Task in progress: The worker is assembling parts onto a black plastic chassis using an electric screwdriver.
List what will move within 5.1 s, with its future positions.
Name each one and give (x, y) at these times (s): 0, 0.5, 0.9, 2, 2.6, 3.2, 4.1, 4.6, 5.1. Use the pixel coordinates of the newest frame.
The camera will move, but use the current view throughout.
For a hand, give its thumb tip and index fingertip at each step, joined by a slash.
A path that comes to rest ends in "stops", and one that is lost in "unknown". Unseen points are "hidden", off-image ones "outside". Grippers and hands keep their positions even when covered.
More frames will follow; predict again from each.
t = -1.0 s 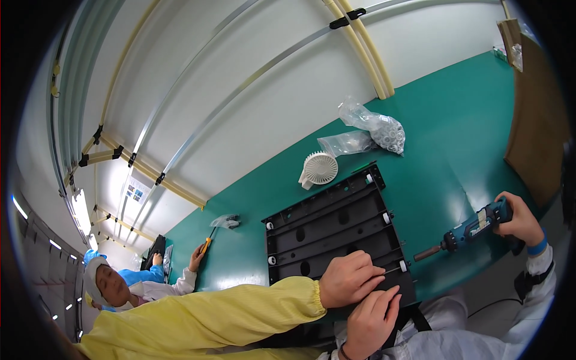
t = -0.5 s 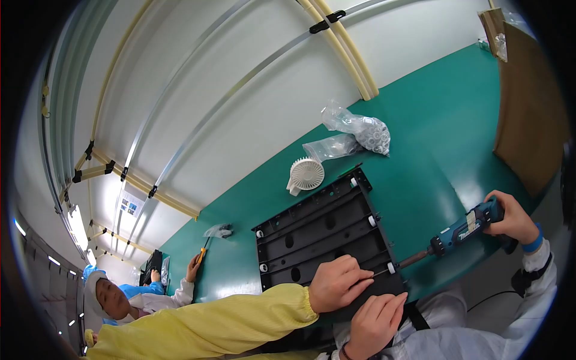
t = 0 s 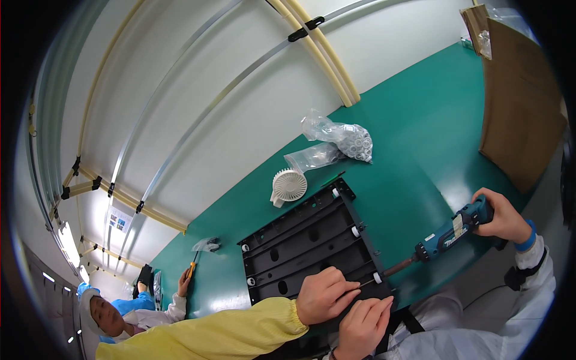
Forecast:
left hand: (356, 293)/(356, 285) (352, 295)/(354, 289) (354, 294)/(355, 286) (350, 295)/(352, 287) (373, 279)/(376, 273) (354, 290)/(355, 285) (354, 291)/(356, 285) (370, 279)/(373, 272) (356, 293)/(355, 287)
right hand: (475, 230)/(475, 206) (469, 236)/(462, 214) (470, 235)/(463, 217) (474, 223)/(466, 200) (462, 202)/(459, 224) (460, 201)/(456, 219) (443, 222)/(466, 227) (467, 217)/(453, 211) (469, 216)/(465, 211)

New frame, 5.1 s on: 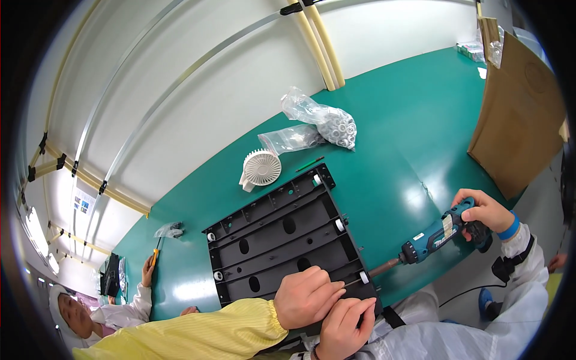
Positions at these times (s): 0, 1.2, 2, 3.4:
teal cordless electric screwdriver: (441, 232) (442, 231) (441, 232) (446, 197)
left hand: (338, 292)/(339, 286) (338, 299)/(334, 293) (339, 294)/(334, 288) (242, 317)/(241, 310)
right hand: (461, 217)/(456, 212) (465, 214)/(459, 210) (462, 212)/(456, 211) (465, 198)/(464, 193)

